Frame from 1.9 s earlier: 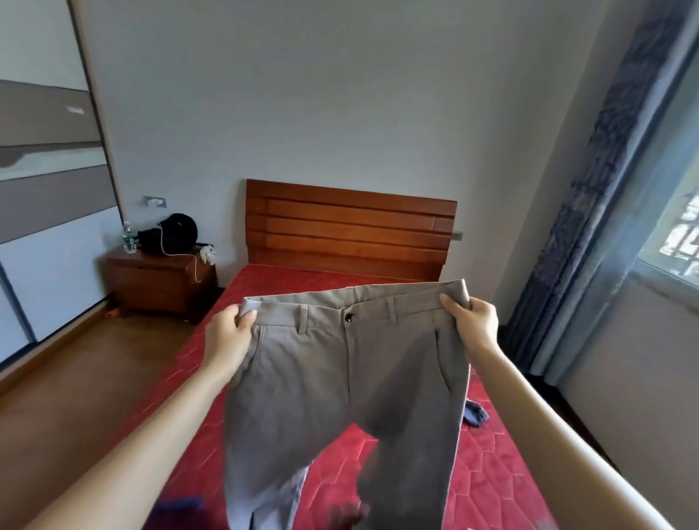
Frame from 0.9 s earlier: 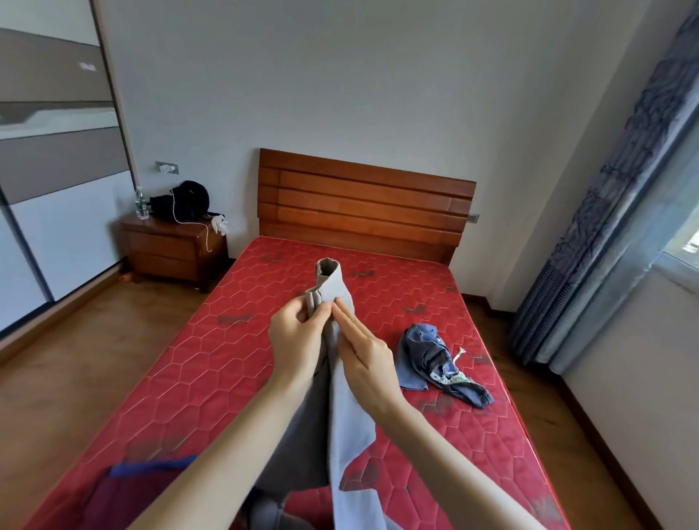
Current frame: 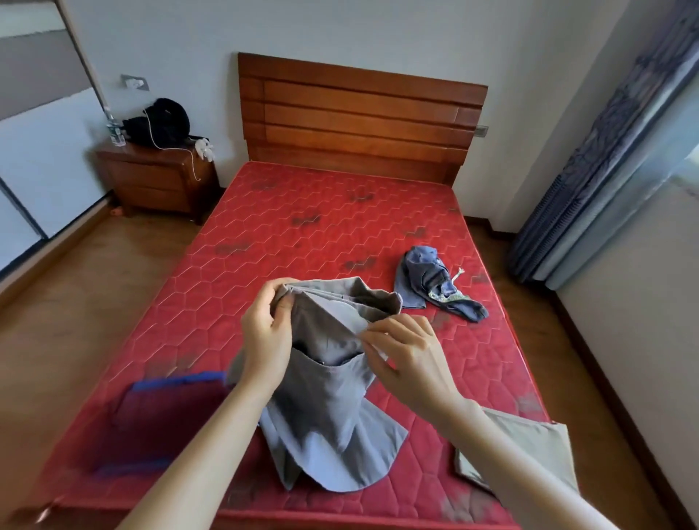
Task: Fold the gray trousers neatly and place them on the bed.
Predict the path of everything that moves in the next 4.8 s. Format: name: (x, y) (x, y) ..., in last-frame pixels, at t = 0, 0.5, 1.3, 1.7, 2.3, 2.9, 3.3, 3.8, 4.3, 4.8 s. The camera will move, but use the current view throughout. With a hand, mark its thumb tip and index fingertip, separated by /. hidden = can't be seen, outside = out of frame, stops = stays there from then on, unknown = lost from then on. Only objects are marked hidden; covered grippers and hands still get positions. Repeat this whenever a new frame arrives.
gray trousers: (325, 399) (338, 398) (327, 374) (344, 374) (424, 211) (435, 241) (410, 275) (400, 318) (411, 322) (389, 314)
left hand: (289, 290)/(299, 285) (316, 301)/(326, 296) (290, 269)/(300, 260) (332, 273)/(298, 237) (380, 65)/(358, 48) (413, 90)/(402, 71) (386, 105)/(388, 120) (399, 149)/(406, 151) (388, 140)/(416, 157) (377, 133)/(405, 138)
right hand: (368, 339)/(364, 340) (388, 317)/(386, 303) (371, 276)/(369, 285) (384, 278)/(378, 280) outside (493, 19)/(479, 17) (477, 92)/(461, 89) (401, 168)/(409, 111) (417, 153)/(422, 138) (394, 155)/(400, 144)

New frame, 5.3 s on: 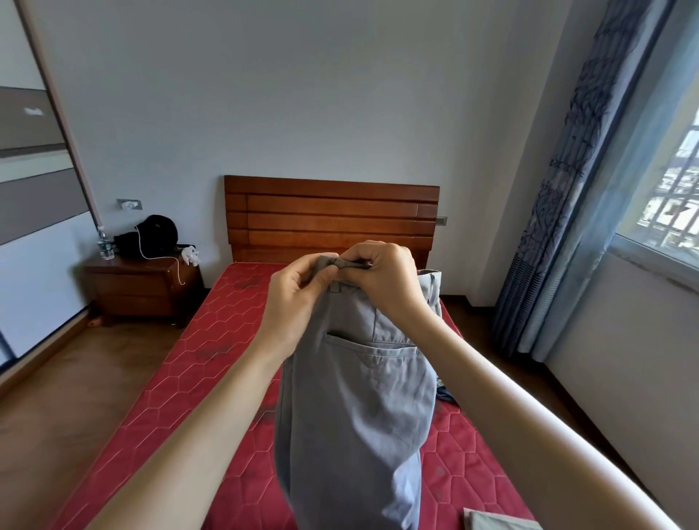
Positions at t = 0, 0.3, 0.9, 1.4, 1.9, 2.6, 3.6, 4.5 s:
gray trousers: (355, 421) (341, 408) (322, 400) (311, 345) (358, 375) (403, 447) (307, 453) (314, 431)
left hand: (334, 263)/(341, 258) (305, 254)/(315, 251) (275, 249)/(282, 244) (246, 160)/(255, 157) (241, 33)/(258, 33) (281, 214)/(295, 214) (282, 385)/(286, 385) (288, 376)/(290, 375)
right hand: (331, 267)/(337, 259) (353, 287)/(361, 252) (372, 289)/(378, 256) (360, 204)/(363, 181) (459, 123)/(470, 102) (450, 247)/(458, 241) (326, 392)/(326, 386) (325, 374)/(329, 371)

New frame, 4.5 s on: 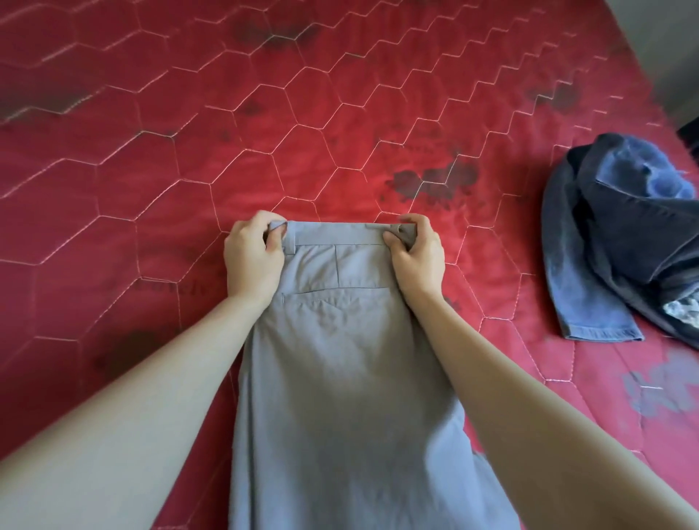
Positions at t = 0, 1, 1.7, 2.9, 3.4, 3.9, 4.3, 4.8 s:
gray trousers: (349, 404) (361, 458) (372, 527) outside (379, 518) (388, 513) (378, 517) (375, 511)
left hand: (272, 227)/(279, 225) (326, 309)/(316, 272) (432, 379)/(439, 337) (432, 379)/(426, 330) (437, 381)/(445, 369) (432, 370)/(453, 338) (414, 368)/(414, 315) (429, 353)/(427, 309)
right hand: (389, 234)/(398, 224) (366, 295)/(369, 257) (510, 500)/(508, 469) (536, 505)/(521, 490) (507, 483)/(498, 472) (534, 488)/(520, 478) (448, 402)/(454, 357) (504, 485)/(532, 441)

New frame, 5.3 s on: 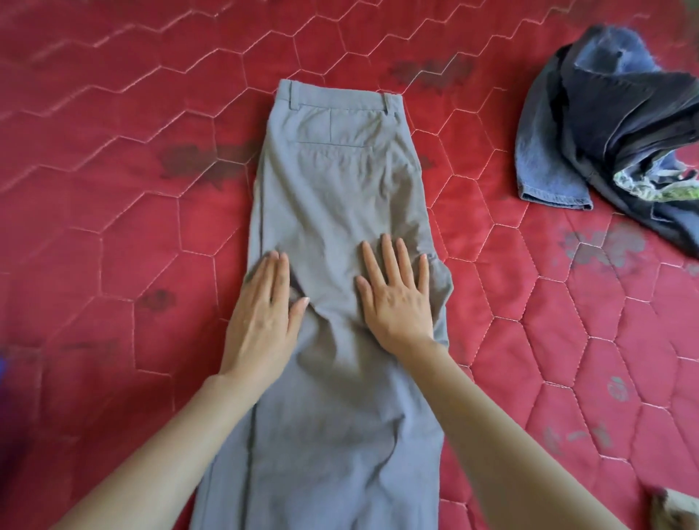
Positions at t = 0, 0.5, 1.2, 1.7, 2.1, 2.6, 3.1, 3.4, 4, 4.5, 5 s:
gray trousers: (344, 322) (339, 348) (341, 340) (335, 333) (329, 353) (324, 391) (315, 399) (311, 415) (305, 465) outside outside
left hand: (302, 297)/(279, 263) (252, 314)/(249, 322) (244, 300)/(237, 312) (233, 303)/(234, 319) (261, 380)/(239, 370) (226, 438)/(221, 440) (215, 456)/(208, 459) outside outside outside outside
right hand: (362, 278)/(368, 242) (374, 265)/(373, 233) (379, 238)/(382, 208) (383, 236)/(386, 204) (383, 320)/(390, 283) (368, 470)/(387, 418) (362, 483)/(395, 437) outside outside outside outside

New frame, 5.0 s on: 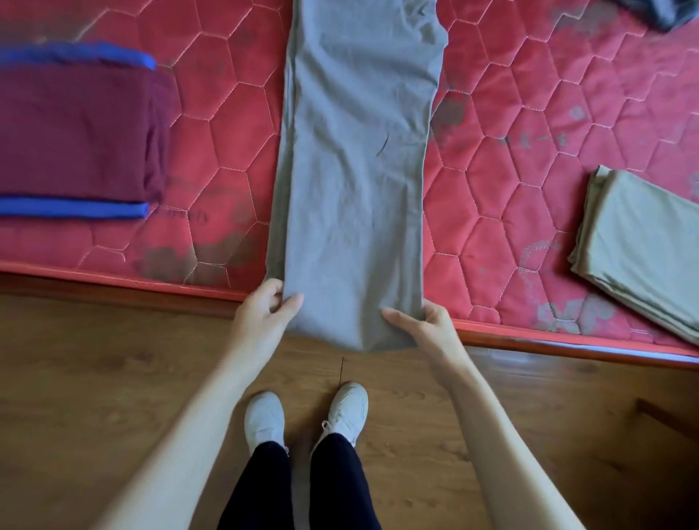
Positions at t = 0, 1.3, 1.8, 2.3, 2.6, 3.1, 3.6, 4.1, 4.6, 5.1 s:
gray trousers: (355, 131) (355, 144) (357, 146) (358, 143) (350, 149) (351, 144) (351, 137) (346, 129) stops
left hand: (301, 294)/(301, 298) (289, 314)/(285, 323) (298, 284)/(290, 270) (296, 255)/(289, 268) (273, 264)/(270, 270) (291, 212)/(281, 218) (278, 183)/(275, 196) (275, 150)/(271, 153) (284, 83)/(282, 89) (343, 86)/(343, 53)
right hand: (382, 312)/(382, 308) (396, 319)/(398, 318) (404, 288)/(406, 287) (400, 266)/(400, 269) (394, 279)/(395, 284) (396, 224)/(400, 226) (394, 191)/(400, 199) (403, 174)/(404, 181) (407, 124)/(407, 133) (350, 78)/(354, 52)

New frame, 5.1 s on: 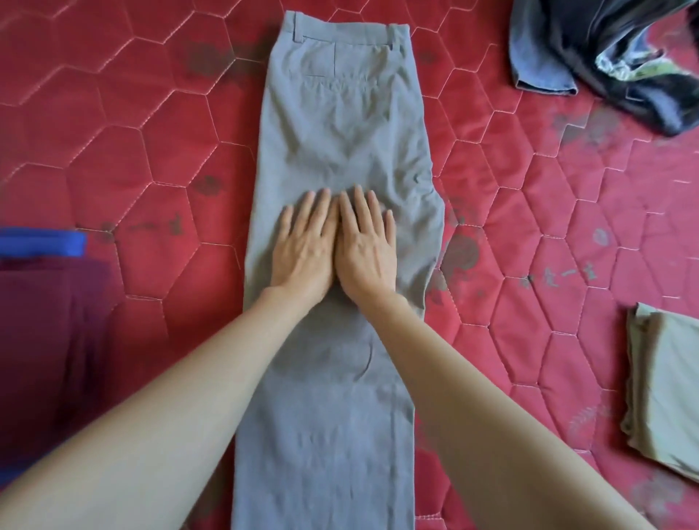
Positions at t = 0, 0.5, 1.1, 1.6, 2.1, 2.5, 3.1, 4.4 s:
gray trousers: (339, 290) (341, 285) (340, 254) (340, 223) (341, 213) (338, 229) (337, 235) (342, 81)
left hand: (334, 236)/(332, 196) (308, 252)/(300, 212) (310, 202)/(288, 168) (320, 125)/(315, 90) (334, 95)/(331, 70) (305, 106)/(291, 71) (287, 112)/(267, 77) outside
right hand: (342, 227)/(346, 194) (405, 246)/(429, 215) (426, 230)/(460, 211) (356, 135)/(370, 100) (341, 83)/(344, 56) (370, 90)/(383, 64) (395, 122)/(402, 91) outside

